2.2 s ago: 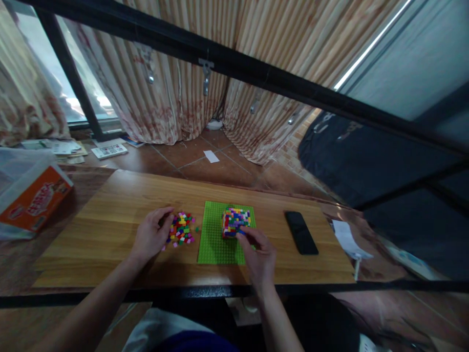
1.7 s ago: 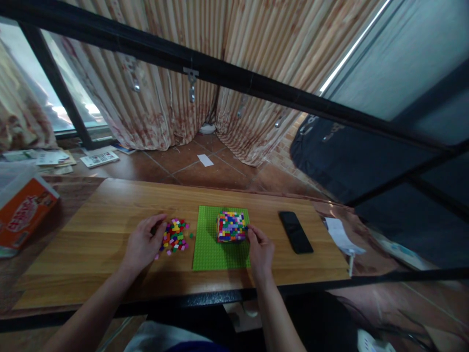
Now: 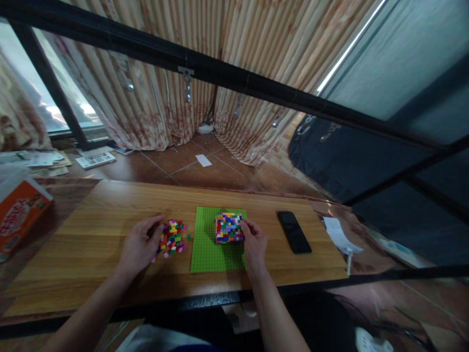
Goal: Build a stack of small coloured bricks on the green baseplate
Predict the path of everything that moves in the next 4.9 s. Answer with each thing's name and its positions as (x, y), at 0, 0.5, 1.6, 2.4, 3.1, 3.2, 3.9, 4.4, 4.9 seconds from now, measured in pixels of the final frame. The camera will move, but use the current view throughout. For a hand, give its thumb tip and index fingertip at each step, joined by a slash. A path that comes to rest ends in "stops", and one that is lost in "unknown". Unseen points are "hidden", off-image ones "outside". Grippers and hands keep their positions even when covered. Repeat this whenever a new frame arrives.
small lime green brick: hidden hidden hidden hidden hidden hidden (176, 237) (233, 247) (247, 241)
left hand: (163, 225)/(164, 220) (163, 225)/(164, 220) (163, 226)/(167, 220) (163, 225)/(166, 220) (142, 222)/(154, 213) (144, 222)/(154, 213) (149, 221)/(158, 215) (155, 221)/(160, 216) (156, 222)/(159, 217)
right hand: (242, 223)/(241, 222) (247, 222)/(241, 225) (240, 222)/(239, 221) (179, 243)/(173, 239) (184, 242)/(177, 238) (184, 243)/(177, 238) (178, 241)/(168, 235) (234, 250)/(231, 243) (251, 238)/(247, 235)

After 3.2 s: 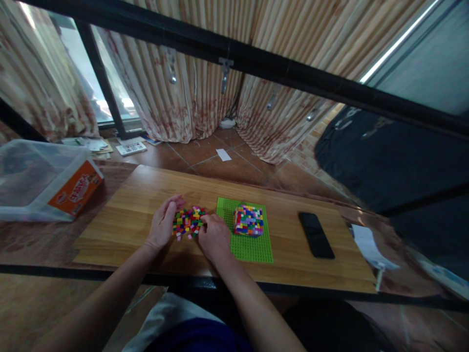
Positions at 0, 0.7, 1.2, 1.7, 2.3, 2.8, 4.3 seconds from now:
small lime green brick: hidden (199, 221) (252, 237) (265, 235) (260, 225) stops
left hand: (173, 203)/(181, 197) (177, 204)/(184, 199) (183, 204)/(185, 200) (183, 205)/(185, 201) (184, 204)/(185, 200) (185, 206)/(184, 201) (185, 208)/(185, 204)
right hand: (205, 227)/(199, 223) (201, 224)/(193, 218) (253, 240)/(250, 234) (270, 232)/(266, 230) (265, 226)/(260, 225) (262, 226)/(257, 226) (260, 226)/(254, 223)

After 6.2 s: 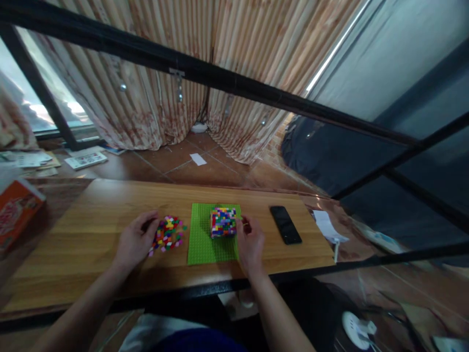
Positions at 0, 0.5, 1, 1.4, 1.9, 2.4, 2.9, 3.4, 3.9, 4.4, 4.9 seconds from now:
small pink brick: hidden hidden (179, 240) (204, 242) (238, 224) (236, 223) (238, 220) (237, 220) hidden hidden hidden
right hand: (239, 220)/(239, 217) (189, 249)/(180, 247) (181, 243)/(177, 244) (209, 245)/(201, 242) (240, 226)/(236, 222) (237, 224)/(236, 222) (239, 220)/(237, 221) (237, 220)/(235, 222) (215, 234)/(208, 231) (185, 236)/(180, 229) (186, 233)/(180, 229)

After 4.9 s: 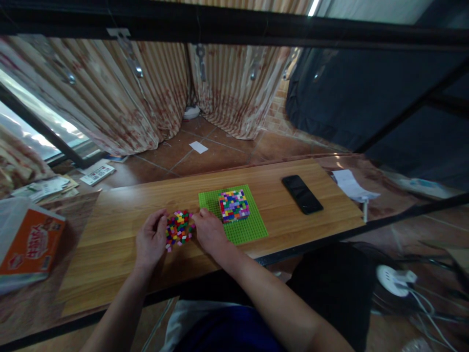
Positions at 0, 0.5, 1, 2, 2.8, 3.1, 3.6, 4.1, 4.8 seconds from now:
small green brick: hidden (192, 227) (235, 207) (240, 202) stops
right hand: (198, 224)/(191, 221) (195, 229)/(191, 232) (241, 208)/(236, 206) (244, 205)/(240, 199) stops

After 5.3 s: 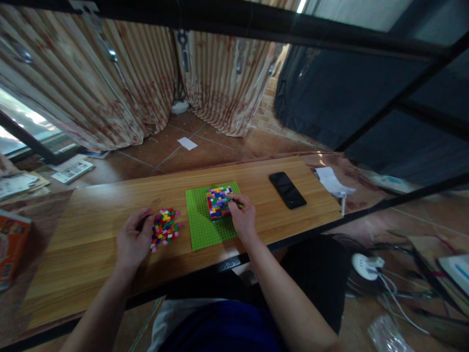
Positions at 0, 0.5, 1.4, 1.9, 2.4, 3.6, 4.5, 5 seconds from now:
left hand: (153, 218)/(152, 211) (152, 217)/(152, 210) (152, 218)/(153, 211) (152, 217)/(152, 211) (137, 217)/(136, 210) (139, 246)/(141, 241) (133, 245)/(134, 244) (137, 241)/(141, 240)
right hand: (232, 203)/(227, 198) (233, 203)/(228, 197) (229, 198)/(231, 194) (233, 197)/(232, 194) (254, 200)/(250, 201) stops

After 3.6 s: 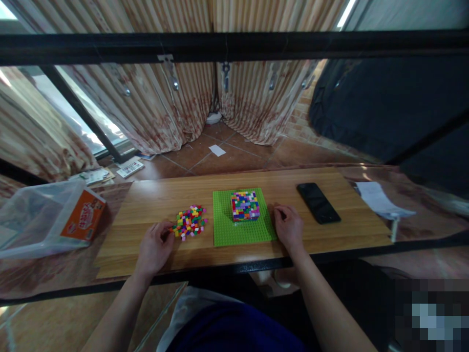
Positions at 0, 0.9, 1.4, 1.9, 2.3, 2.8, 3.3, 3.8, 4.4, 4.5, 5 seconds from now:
small dark green brick: hidden hidden (170, 227) (168, 225) (165, 226) (170, 225) (170, 223) (177, 223) (186, 217) (201, 219) (246, 205)
left hand: (173, 232)/(174, 228) (168, 230)/(169, 230) (171, 228)/(174, 228) (170, 227)/(172, 225) (168, 227)/(170, 225) (169, 226)/(173, 223) (171, 225)/(173, 216) (173, 225)/(180, 221) (186, 221)/(189, 217) (201, 220)/(206, 217) (246, 206)/(249, 207)

